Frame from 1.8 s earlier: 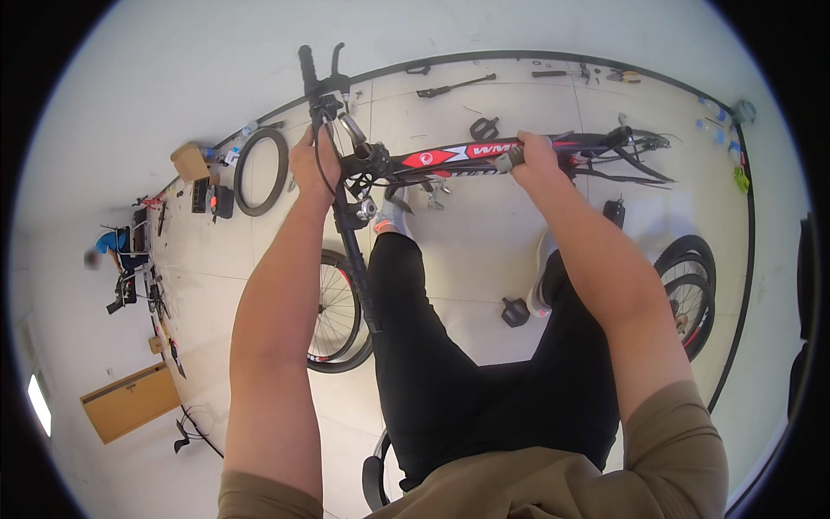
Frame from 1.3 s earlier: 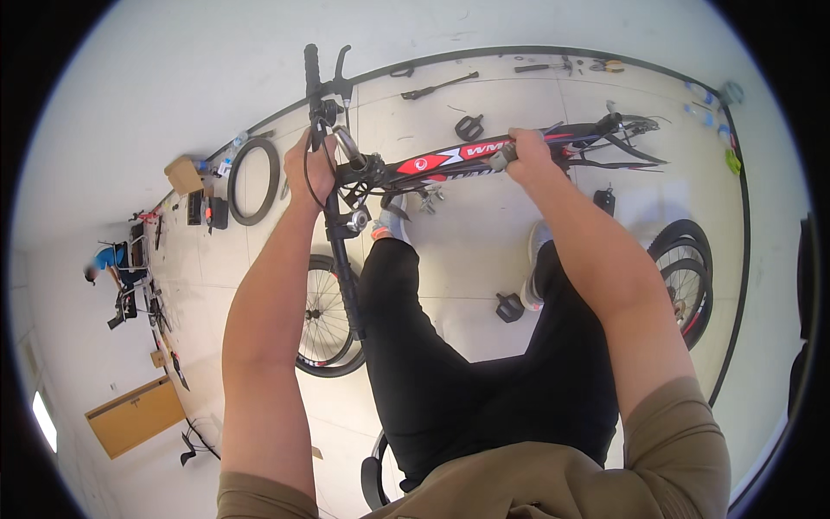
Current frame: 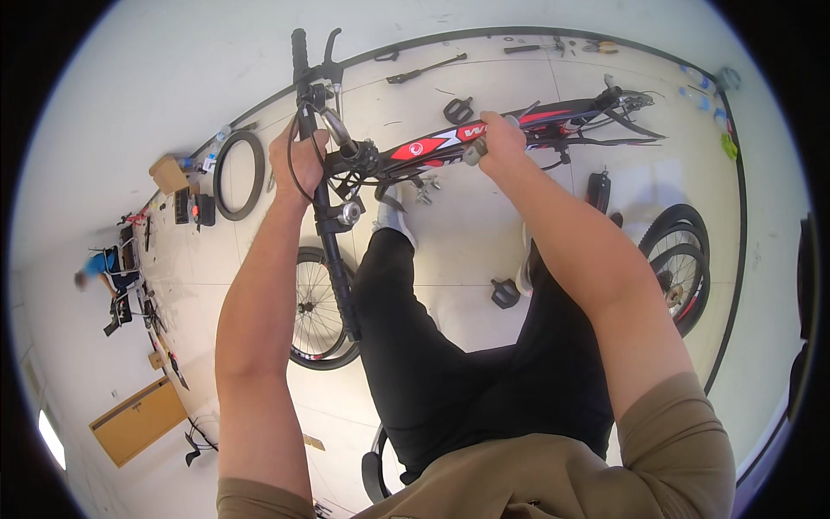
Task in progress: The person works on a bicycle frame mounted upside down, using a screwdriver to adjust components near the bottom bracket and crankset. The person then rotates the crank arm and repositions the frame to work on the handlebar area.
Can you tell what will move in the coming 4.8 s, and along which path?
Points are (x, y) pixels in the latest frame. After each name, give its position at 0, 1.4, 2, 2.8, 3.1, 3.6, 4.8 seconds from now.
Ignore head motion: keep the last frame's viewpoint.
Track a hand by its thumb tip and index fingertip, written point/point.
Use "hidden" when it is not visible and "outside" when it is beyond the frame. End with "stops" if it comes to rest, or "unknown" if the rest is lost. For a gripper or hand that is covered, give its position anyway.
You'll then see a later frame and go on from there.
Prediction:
gray handlebar accessory on a short post: (337, 130) (296, 128) (321, 146) (310, 142) (310, 156) (318, 121) (324, 145)
left hand: (321, 135)/(317, 123) (400, 170)/(390, 167) (393, 177)/(393, 170) (395, 229)/(425, 211) (351, 244)/(378, 233) (333, 236)/(362, 235) (329, 225)/(352, 223)

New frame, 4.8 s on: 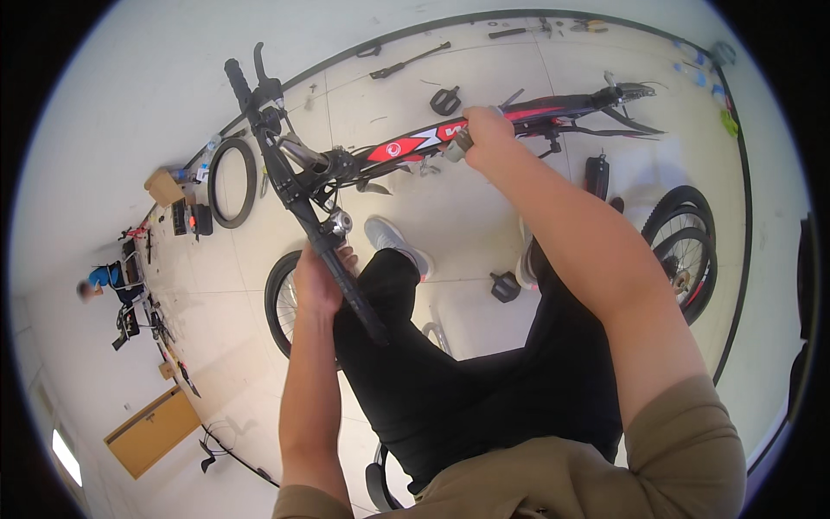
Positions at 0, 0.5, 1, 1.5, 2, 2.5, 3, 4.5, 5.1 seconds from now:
gray handlebar accessory on a short post: (301, 153) (307, 185) (257, 153) (265, 180) (289, 169) (301, 181) (298, 145) (310, 141) (304, 133)
left hand: (312, 234)/(336, 230) (383, 174)/(377, 166) (376, 171)/(376, 168) (389, 189)/(374, 171) (360, 238)/(401, 212) (332, 260)/(373, 260) (298, 244)/(328, 257) (287, 241)/(317, 254) (295, 244)/(325, 260)

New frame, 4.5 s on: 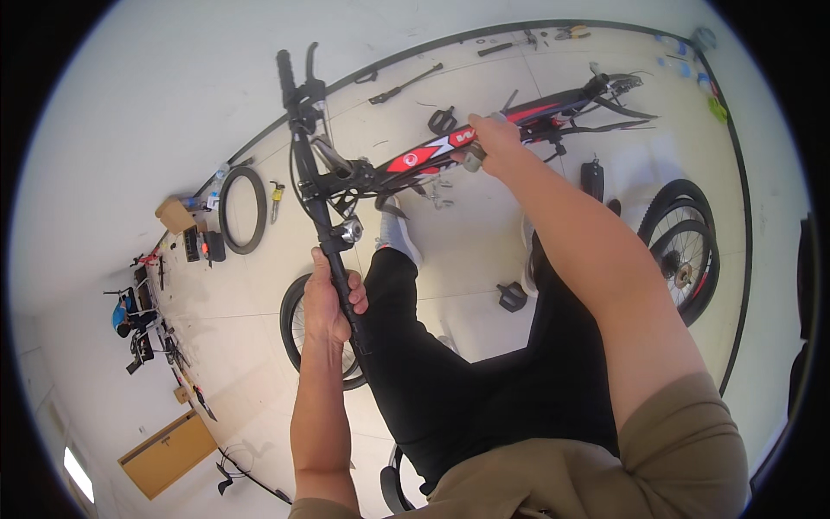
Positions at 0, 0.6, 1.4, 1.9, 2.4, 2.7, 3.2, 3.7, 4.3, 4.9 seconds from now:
black and red bicycle frame with handlebar: (440, 147) (439, 143) (439, 142) (441, 148) (443, 146) (442, 145) (444, 146) (434, 159) (431, 169) (427, 162)
gray-handled screwdriver: (476, 157) (471, 154) (470, 153) (475, 157) (480, 156) (476, 157) (485, 177) (488, 206) (389, 85) (689, 201)
gray handlebar accessory on a short post: (331, 156) (325, 147) (317, 141) (341, 163) (362, 136) (353, 135) (378, 117) (394, 90) (372, 112) (660, 185)
left hand: (312, 250)/(342, 262) (320, 253)/(349, 267) (346, 261)/(385, 262) (321, 259)/(357, 275) (332, 255)/(365, 265) (363, 259)/(397, 265) (382, 251)/(430, 252) (406, 225)/(427, 201) (406, 232)/(436, 220) (396, 237)/(438, 237)
right hand: (469, 114)/(472, 122) (468, 115)/(470, 121) (468, 112)/(470, 118) (472, 114)/(475, 125) (471, 116)/(475, 127) (470, 114)/(470, 127) (463, 133)/(469, 141) (456, 219)/(455, 191) (359, 121)/(364, 102) (678, 119)/(665, 129)

